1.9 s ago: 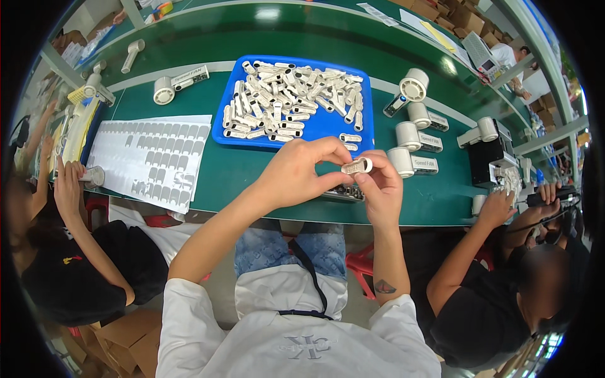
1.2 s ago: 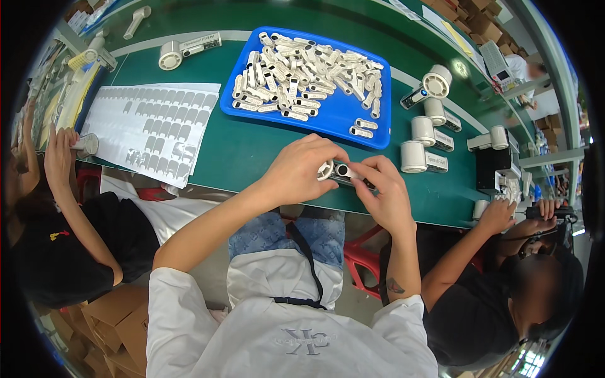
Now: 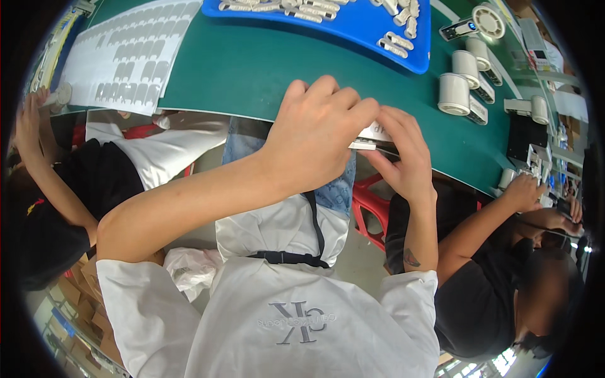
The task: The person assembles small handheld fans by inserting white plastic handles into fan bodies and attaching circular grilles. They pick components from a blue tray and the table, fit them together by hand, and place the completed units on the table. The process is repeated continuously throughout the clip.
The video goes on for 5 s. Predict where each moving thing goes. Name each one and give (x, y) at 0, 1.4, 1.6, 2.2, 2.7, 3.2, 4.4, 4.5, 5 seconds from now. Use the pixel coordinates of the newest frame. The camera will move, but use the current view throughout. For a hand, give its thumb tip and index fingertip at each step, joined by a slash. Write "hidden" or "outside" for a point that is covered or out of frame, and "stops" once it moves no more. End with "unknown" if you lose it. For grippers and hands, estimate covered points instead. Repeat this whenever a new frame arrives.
white handheld fan: (367, 134) (360, 115) (361, 97) outside outside outside stops
white handheld fan: (462, 99) (462, 99) (462, 99) (462, 99) (458, 101) (337, 92) (334, 56) (326, 64) (326, 65)
small white handle cover: (362, 146) (362, 128) hidden hidden hidden hidden hidden hidden hidden
small white handle cover: hidden hidden hidden hidden hidden hidden (434, 79) (381, 61) (343, 72)
left hand: (339, 138)/(358, 122) (337, 127)/(351, 97) (356, 95)/(373, 34) outside outside (307, 4)/outside (331, 70)/(344, 34) (308, 85)/(325, 51) (318, 84)/(331, 51)
right hand: (364, 151)/(373, 109) (358, 143)/(367, 101) (376, 125)/(373, 86) (457, 115)/(455, 96) (464, 121)/(467, 91) (348, 119)/(349, 77) (436, 93)/(412, 49) (387, 83)/(382, 49) (352, 84)/(352, 64)

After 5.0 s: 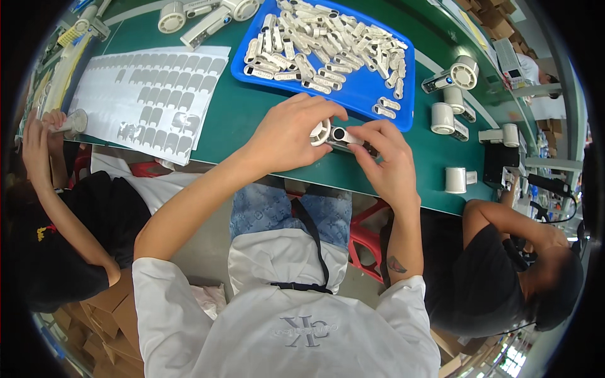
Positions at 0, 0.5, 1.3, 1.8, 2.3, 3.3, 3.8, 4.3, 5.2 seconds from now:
white handheld fan: (338, 138) (336, 134) (339, 168) (337, 169) (332, 144) (158, 19) (157, 26) stops
white handheld fan: (460, 180) (460, 180) (460, 180) (460, 180) (460, 180) (458, 177) (346, 149) (353, 146) (348, 143)
small white handle cover: (347, 137) (346, 133) (335, 178) (335, 178) (350, 163) hidden hidden hidden hidden
small white handle cover: hidden hidden hidden hidden hidden hidden (334, 68) (388, 109) (355, 141)
left hand: (326, 146)/(338, 120) (325, 143)/(333, 124) (324, 177)/(329, 161) (325, 174)/(334, 158) (339, 158)/(323, 108) (155, 32)/(143, 27) (336, 75)/(335, 64) (379, 113)/(388, 103) (334, 154)/(349, 130)
right hand: (354, 147)/(354, 130) (351, 141)/(351, 133) (338, 184)/(339, 150) (339, 181)/(340, 152) (354, 176)/(356, 142) (439, 188)/(462, 161) (313, 165)/(321, 117) (401, 133)/(403, 116) (363, 149)/(364, 135)

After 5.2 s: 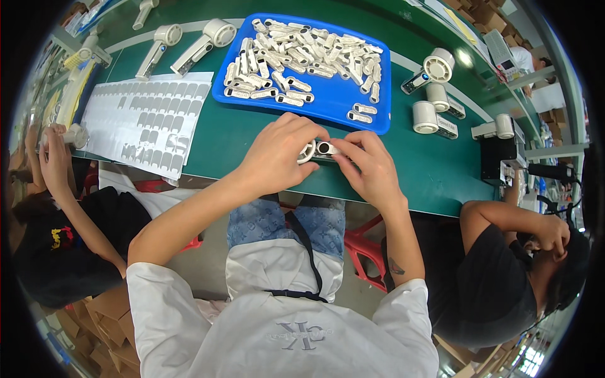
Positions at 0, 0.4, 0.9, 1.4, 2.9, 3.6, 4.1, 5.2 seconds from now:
white handheld fan: (321, 151) (322, 153) (321, 147) (324, 154) (333, 181) (326, 172) (330, 176) (316, 168)
small white handle cover: (330, 149) (332, 151) (331, 141) (336, 147) (329, 189) (328, 170) (334, 183) (330, 176)
left hand: (312, 164)/(322, 139) (317, 163)/(323, 143) (317, 153)/(325, 134) (318, 158)/(329, 140) (319, 187)/(327, 168) (314, 179)/(319, 147) (316, 186)/(321, 161) (315, 167)/(309, 148)
right hand: (339, 156)/(337, 142) (341, 157)/(339, 148) (346, 153)/(340, 143) (344, 155)/(341, 142) (335, 194)/(333, 164) (338, 184)/(337, 156) (340, 191)/(336, 157) (331, 181)/(332, 156)

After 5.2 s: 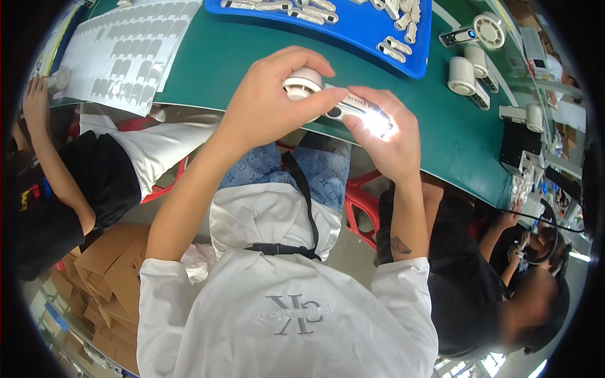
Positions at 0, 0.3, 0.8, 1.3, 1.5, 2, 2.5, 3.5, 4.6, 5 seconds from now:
white handheld fan: (336, 99) (330, 103) (270, 55) outside outside outside outside outside stops
white handheld fan: (467, 81) (467, 81) (467, 81) (467, 81) (467, 81) (467, 81) (467, 81) (467, 81) (457, 82) (449, 126)
left hand: (332, 99)/(325, 75) (338, 101)/(327, 69) (268, 88)/(269, 58) outside outside outside outside outside (294, 33)/(291, 34) (329, 30)/(326, 28)
right hand: (348, 121)/(353, 90) (354, 133)/(354, 97) (300, 93)/(301, 49) (405, 118)/(419, 97) (392, 124)/(404, 104) (398, 136)/(405, 120) (404, 132)/(408, 119) (412, 130)/(418, 117) (456, 99)/(465, 77) (435, 144)/(442, 118)

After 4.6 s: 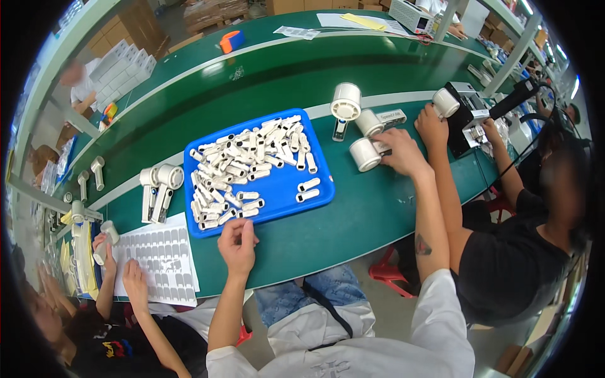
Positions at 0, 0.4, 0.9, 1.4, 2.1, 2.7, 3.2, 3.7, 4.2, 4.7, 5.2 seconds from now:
white handheld fan: (372, 151) (374, 207) (318, 247) (295, 255) (286, 254) (279, 253) (279, 253) (292, 248) (295, 247) (293, 248) (309, 270)
small white handle cover: (308, 184) (308, 184) (300, 182) (297, 187) (283, 191) (318, 269) (344, 324) (308, 239) (306, 242) (300, 243) (312, 276)
left hand: (249, 224)/(248, 224) (263, 214)/(261, 212) (301, 188)/(296, 175) (295, 187)/(294, 180) (281, 190)/(277, 186) (316, 276)/(312, 258) (314, 324)/(313, 298) (289, 261)/(291, 234) (296, 252)/(296, 236) (293, 252)/(296, 235) (305, 276)/(303, 264)
right hand: (382, 163)/(376, 139) (374, 227)/(370, 201) (330, 254)/(326, 236) (309, 258)/(307, 241) (300, 250)/(299, 241) (335, 260)/(324, 255) (351, 325)/(330, 302) (316, 245)/(313, 233) (314, 246)/(312, 238) (310, 244)/(308, 237) (321, 274)/(307, 251)

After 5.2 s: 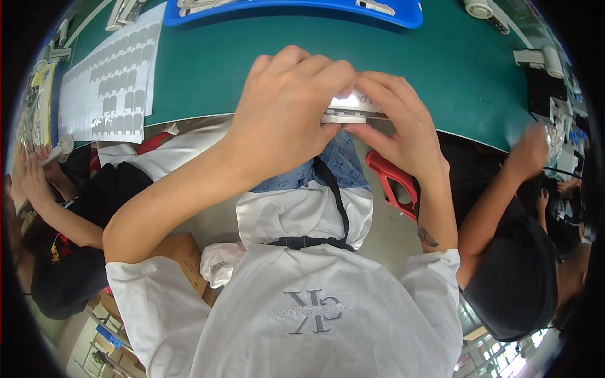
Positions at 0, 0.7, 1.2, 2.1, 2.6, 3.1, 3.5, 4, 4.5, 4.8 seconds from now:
white handheld fan: (348, 106) (344, 99) (352, 57) (98, 17) stops
white handheld fan: (486, 12) (486, 12) (486, 12) (486, 12) (480, 9) (454, 78) (349, 48) (385, 54) stops
small white handle cover: (344, 119) (342, 108) (378, 82) hidden hidden hidden hidden hidden hidden hidden
small white handle cover: hidden hidden hidden hidden hidden outside outside (425, 82) (430, 259) (403, 199)
left hand: (329, 117)/(339, 93) (338, 107)/(348, 78) (315, 62)/(289, 3) (110, 19)/(100, 18) outside outside outside (361, 102)/(377, 11) (375, 310)/(416, 140) (399, 261)/(431, 141)
right hand: (353, 125)/(352, 76) (355, 117)/(352, 76) (379, 98)/(375, 54) (463, 60)/(478, 38) (462, 10)/outside (438, 101)/(437, 37) (312, 52)/(334, 22) (423, 115)/(408, 62) (435, 280)/(392, 235) (408, 211)/(385, 142)

